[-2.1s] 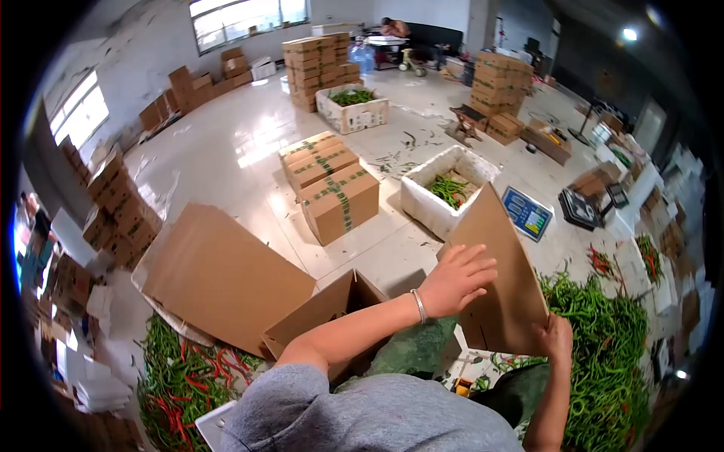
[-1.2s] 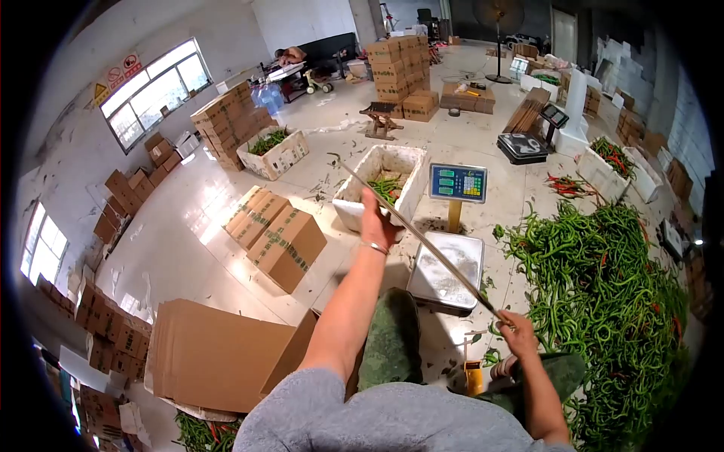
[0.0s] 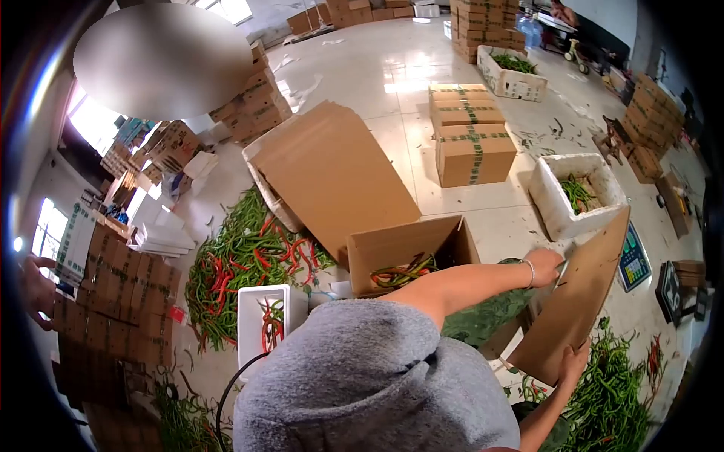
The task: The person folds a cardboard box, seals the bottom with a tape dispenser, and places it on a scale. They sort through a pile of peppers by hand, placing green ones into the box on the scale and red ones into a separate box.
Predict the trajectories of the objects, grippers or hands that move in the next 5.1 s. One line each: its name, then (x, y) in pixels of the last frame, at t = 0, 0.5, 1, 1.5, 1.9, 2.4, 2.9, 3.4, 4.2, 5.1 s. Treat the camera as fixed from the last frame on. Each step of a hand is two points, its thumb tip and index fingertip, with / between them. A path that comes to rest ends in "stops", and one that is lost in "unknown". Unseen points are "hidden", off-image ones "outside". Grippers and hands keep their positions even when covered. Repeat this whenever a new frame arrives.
brown cardboard box: (571, 299) (559, 312) (572, 320) (577, 325) (568, 306) (560, 307) (558, 304) (548, 307) (538, 319) (540, 309)
left hand: (557, 276)/(557, 268) (585, 263)/(583, 236) (608, 265)/(601, 231) (606, 256)/(597, 233) (576, 235)/(574, 217) (562, 239)/(560, 217) (568, 246)/(560, 221) (574, 258)/(569, 226) (562, 286)/(570, 255) (563, 279)/(567, 250)
right hand: (571, 350)/(582, 331) (554, 368)/(569, 349) (549, 368)/(565, 358) (566, 376)/(578, 370) (547, 385)/(553, 378) (544, 385)/(550, 379) (547, 380)/(552, 379) (540, 377)/(544, 376) (527, 383)/(535, 380) (528, 376)/(534, 374)

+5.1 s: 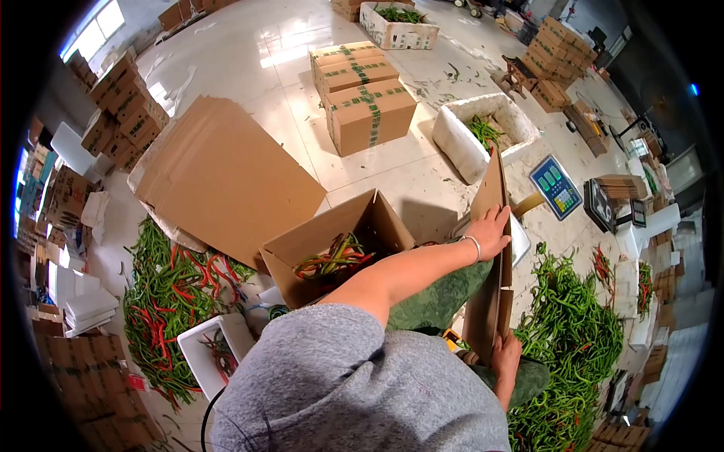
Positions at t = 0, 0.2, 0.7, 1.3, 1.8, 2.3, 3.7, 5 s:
brown cardboard box: (490, 271) (491, 273) (497, 268) (501, 268) (500, 270) (530, 266) (540, 242) (526, 240)
left hand: (507, 238)/(504, 207) (509, 240)/(506, 210) (498, 232)/(490, 194) (503, 223)/(483, 187) (495, 186)/(492, 176) (517, 177)/(516, 174) (532, 216)/(533, 200) (490, 205)/(477, 190)
right hand: (498, 335)/(502, 330) (499, 334)/(502, 331) (507, 333)/(510, 329) (505, 338)/(509, 332) (509, 349)/(515, 338) (546, 338)/(550, 334) (560, 263)/(560, 273) (549, 277)/(548, 282)

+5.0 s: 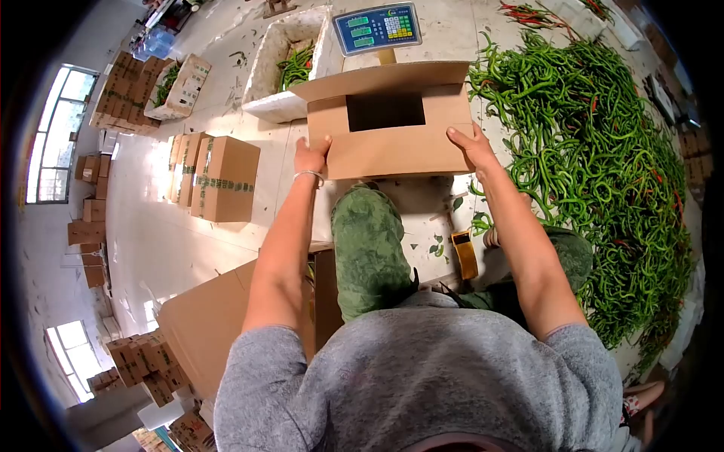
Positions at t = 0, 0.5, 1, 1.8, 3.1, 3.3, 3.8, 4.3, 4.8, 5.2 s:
brown cardboard box: (390, 122) (388, 134) (388, 137) (380, 131) (404, 118) (403, 118) (393, 124) stops
yellow tape dispenser: (465, 254) (465, 254) (465, 254) (465, 254) (487, 197) (490, 92) (360, 88) (367, 83) stops
left hand: (328, 142)/(311, 141) (302, 198)/(313, 196) (307, 91)/(309, 99) (315, 131)/(313, 129) (336, 71)/(328, 58) (333, 78)/(322, 67) (329, 85)/(316, 69) (341, 82)/(344, 85) (267, 115)/(261, 116) (343, 66)/(355, 71)
right hand: (449, 130)/(464, 122) (440, 141)/(451, 134) (440, 144)/(458, 131) (445, 138)/(463, 121) (487, 201)/(491, 198) (495, 96)/(504, 86) (367, 109)/(381, 78) (377, 109)/(387, 72) stops

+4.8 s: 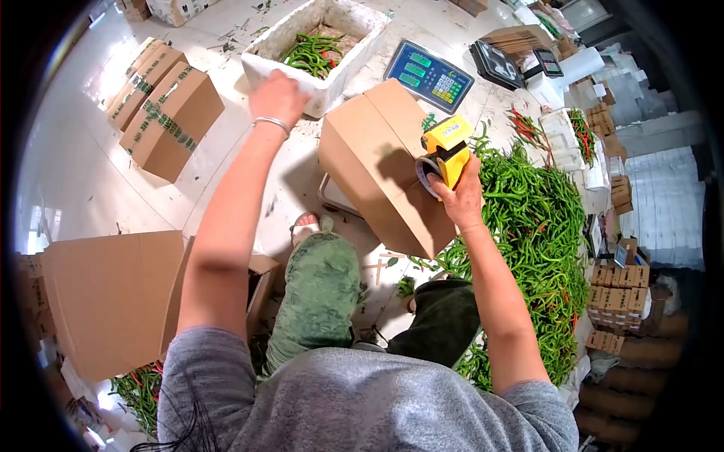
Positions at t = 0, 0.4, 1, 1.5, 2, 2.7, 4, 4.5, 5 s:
brown cardboard box: (385, 167) (385, 167) (385, 167) (385, 167) (392, 171) (402, 164) (390, 171) (372, 170) (392, 169)
yellow tape dispenser: (446, 153) (448, 145) (445, 142) (445, 131) (445, 134) (457, 144) (441, 240) (393, 300) (395, 302)
left hand: (302, 94)/(292, 89) (434, 117)/(436, 127) (327, 58)/(325, 63) (338, 51)/(334, 56) (358, 124)/(349, 130) (405, 85)/(373, 90) (400, 81)/(371, 81) (393, 77)/(359, 74) (391, 78)/(368, 88)
right hand: (432, 178)/(463, 151) (433, 177)/(463, 149) (440, 187)/(447, 146) (442, 179)/(450, 139) (441, 177)/(449, 138) (445, 170)/(452, 138) (442, 253)/(442, 233) (397, 289)/(397, 301) (486, 223)/(468, 203)

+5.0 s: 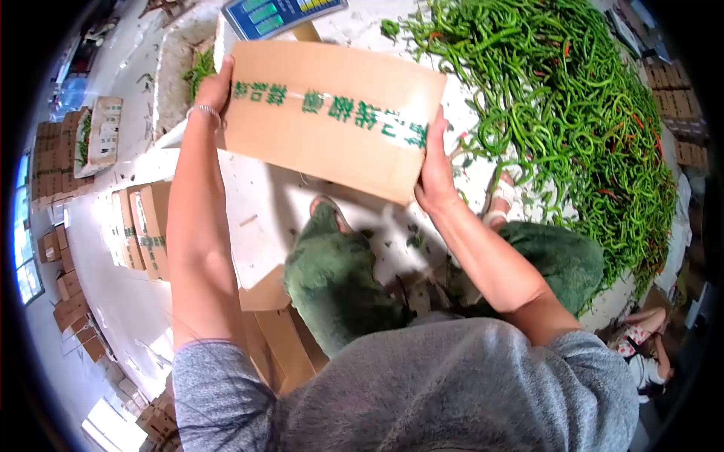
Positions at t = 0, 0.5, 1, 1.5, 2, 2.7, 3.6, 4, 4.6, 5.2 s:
brown cardboard box: (328, 119) (329, 123) (307, 86) (329, 101) stops
bunch of green peppers: hidden hidden hidden hidden (429, 163) (480, 167) (501, 155) (507, 162) (502, 141) (517, 141)
left hand: (230, 59)/(234, 80) (213, 109)/(232, 105) (116, 175)/(153, 118) (435, 190)/(432, 135) (452, 218)/(456, 195) (485, 145)/(488, 148) (498, 157)/(496, 148) (510, 164)/(506, 158) (502, 135)/(499, 135) (523, 143)/(519, 135)
right hand: (455, 121)/(421, 100) (435, 115)/(398, 123) (564, 22)/outside (477, 102)/(471, 82) (447, 169)/(445, 166) (529, 163)/(534, 163) (512, 147)/(510, 143) (509, 171)/(508, 156) (522, 138)/(527, 132) (552, 145)/(546, 135)

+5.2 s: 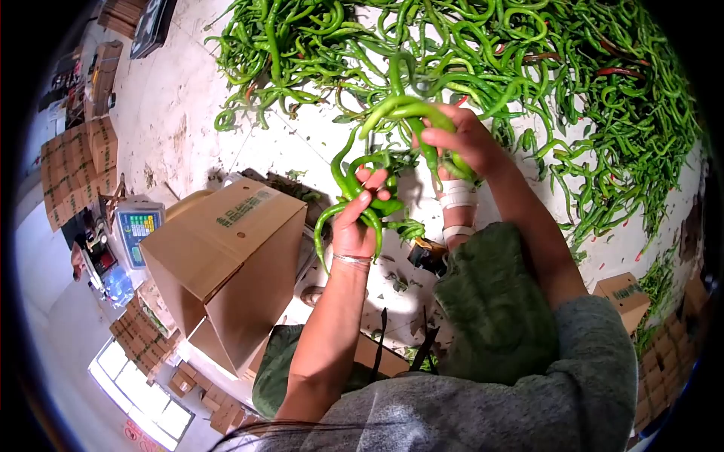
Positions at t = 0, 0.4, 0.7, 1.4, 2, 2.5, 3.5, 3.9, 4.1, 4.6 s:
bunch of green peppers: (360, 198) (350, 178) (345, 175) (345, 183) (373, 214) (215, 438) (173, 411) (179, 381) (174, 373) (208, 343)
long curved green pepper: (409, 107) (345, 171) (344, 164) (338, 186) (389, 245) (266, 439) (190, 412) (155, 377) (139, 383) (148, 387)
left hand: (367, 196)/(366, 172) (356, 185)/(363, 152) (351, 197)/(349, 144) (354, 189)/(355, 158) (370, 220)/(379, 178) (174, 443)/(147, 394) (182, 423)/(159, 400) (173, 385)/(165, 370) (183, 380)/(171, 362) (205, 351)/(199, 337)
right hand: (426, 139)/(413, 120) (391, 185)/(370, 154) (393, 185)/(375, 162) (391, 213)/(376, 194) (375, 185)/(365, 171) (152, 449)/(141, 420) (195, 402)/(187, 408) (171, 391)/(169, 380) (134, 390)/(138, 376) (146, 395)/(150, 381)

